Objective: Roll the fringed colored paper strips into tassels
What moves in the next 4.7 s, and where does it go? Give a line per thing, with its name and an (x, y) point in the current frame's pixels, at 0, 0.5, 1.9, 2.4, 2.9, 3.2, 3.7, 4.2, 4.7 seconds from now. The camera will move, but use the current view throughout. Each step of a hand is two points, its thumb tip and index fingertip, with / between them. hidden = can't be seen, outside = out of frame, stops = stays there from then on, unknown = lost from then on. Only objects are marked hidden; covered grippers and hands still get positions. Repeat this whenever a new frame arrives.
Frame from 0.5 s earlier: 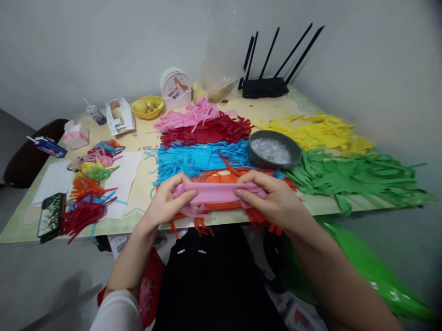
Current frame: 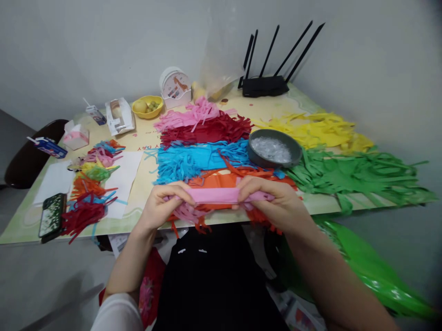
pink fringed paper sheet: (215, 196) (216, 194) (215, 195) (213, 195) (214, 197) (214, 197) (213, 196) (215, 206) (211, 204)
left hand: (187, 196)/(194, 205) (197, 196)/(195, 187) (201, 201)/(202, 192) (188, 195)/(200, 189) (198, 200)/(195, 196) (205, 196)/(202, 203) (197, 199)/(202, 206) (211, 205)/(213, 209) (205, 201)/(212, 201)
right hand: (244, 196)/(239, 204) (234, 193)/(232, 189) (229, 194)/(226, 195) (228, 198)/(222, 198) (227, 196)/(228, 197) (227, 198)/(223, 198) (231, 199)/(225, 201) (234, 214)/(217, 214) (212, 208)/(210, 211)

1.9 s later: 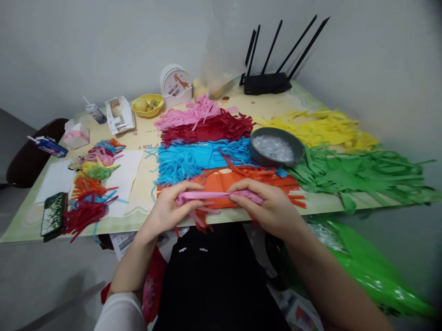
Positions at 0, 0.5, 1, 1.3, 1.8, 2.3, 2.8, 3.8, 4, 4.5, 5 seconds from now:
pink fringed paper sheet: (216, 195) (214, 195) (215, 196) (215, 197) (214, 195) (216, 206) (212, 204) (230, 202) (227, 202) (223, 201) (212, 198)
left hand: (202, 200)/(203, 192) (189, 195)/(201, 188) (199, 200)/(195, 196) (206, 196)/(203, 202) (198, 199)/(203, 206) (212, 204)/(214, 209) (206, 201)/(213, 201) (223, 179)/(228, 187) (225, 181)/(227, 184) (221, 185)/(221, 183) (215, 191)/(217, 191)
right hand: (230, 194)/(227, 195) (229, 198)/(224, 198) (228, 196)/(229, 196) (229, 198)/(224, 198) (232, 199)/(226, 200) (235, 214)/(218, 214) (213, 208)/(211, 211) (263, 142)/(260, 143) (261, 144)/(261, 146) (268, 142)/(265, 144) (216, 192)/(217, 190)

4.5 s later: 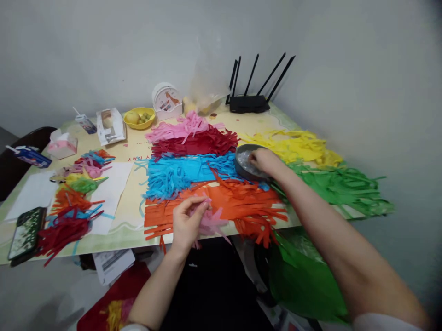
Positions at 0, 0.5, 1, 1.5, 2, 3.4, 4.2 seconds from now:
pink fringed paper sheet: (211, 219) (193, 217) (186, 225) (185, 223) (178, 227) hidden hidden
left hand: (209, 202)/(208, 200) (202, 208)/(204, 208) (198, 212)/(200, 210) (198, 213)/(195, 211) (192, 212)/(188, 214) unknown
right hand: (252, 159)/(250, 160) (203, 210)/(204, 207) (201, 209)/(201, 208) (199, 208)/(198, 210) (197, 202)/(197, 209) (330, 153)/(324, 152) (310, 151)/(311, 147)

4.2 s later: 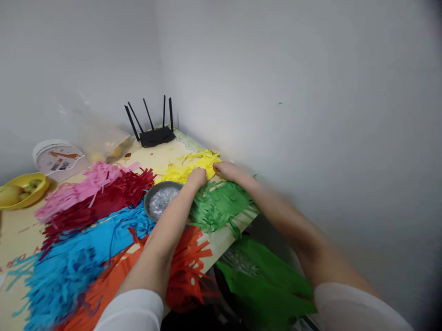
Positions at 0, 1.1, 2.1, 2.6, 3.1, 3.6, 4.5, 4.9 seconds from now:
yellow fringed paper sheet: (200, 165) (202, 163) (202, 163) (202, 163) (198, 162) (67, 141) outside outside
left hand: (209, 180)/(206, 175) (212, 178)/(208, 174) (211, 178)/(208, 175) (208, 174)/(205, 174) (190, 151)/(191, 151) (35, 153)/(31, 156) outside outside
right hand: (213, 175)/(213, 171) (214, 174)/(214, 171) (213, 174)/(214, 171) (217, 167)/(215, 164) (201, 178)/(202, 172) (199, 178)/(200, 178) outside outside/(81, 329)

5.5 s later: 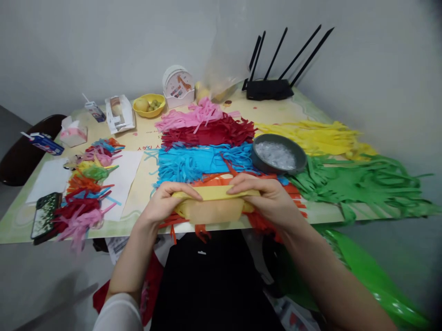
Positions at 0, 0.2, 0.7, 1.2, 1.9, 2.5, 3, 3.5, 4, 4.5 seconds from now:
yellow fringed paper sheet: (214, 202) (215, 198) (219, 200) (223, 199) (226, 204) (218, 197) (217, 195) (221, 193) (224, 193) (224, 197)
left hand: (187, 197)/(199, 200) (186, 200)/(197, 207) (181, 203)/(198, 210) (186, 200)/(201, 212) (222, 208)/(211, 210) (205, 198)/(189, 197) (207, 199)/(183, 197) (195, 193)/(202, 198) (203, 198)/(209, 197) (217, 200)/(208, 211)
right hand: (238, 195)/(228, 195) (241, 196)/(233, 203) (252, 198)/(238, 213) (261, 197)/(251, 212) (255, 200)/(248, 219) (231, 194)/(236, 196) (231, 192)/(233, 192) (248, 196)/(241, 200) (251, 195)/(243, 205) (251, 200)/(238, 208)

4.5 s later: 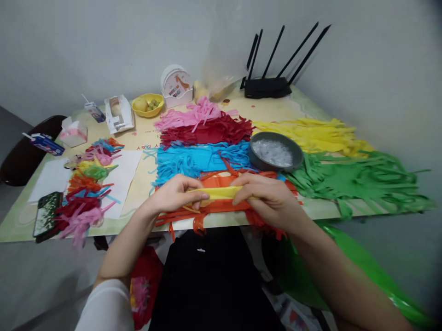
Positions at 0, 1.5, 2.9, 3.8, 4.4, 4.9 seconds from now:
yellow fringed paper sheet: (220, 193) (214, 195) (212, 194) (208, 199) (218, 184) (211, 213)
left hand: (212, 196)/(205, 207) (210, 199)/(209, 197) (197, 199)/(206, 201) (200, 194)/(211, 193) (203, 174)/(210, 171) (208, 182)/(212, 180)
right hand: (245, 196)/(232, 204) (234, 198)/(224, 203) (232, 195)/(222, 200) (211, 202)/(206, 206) (230, 170)/(224, 172) (260, 143)/(255, 142)

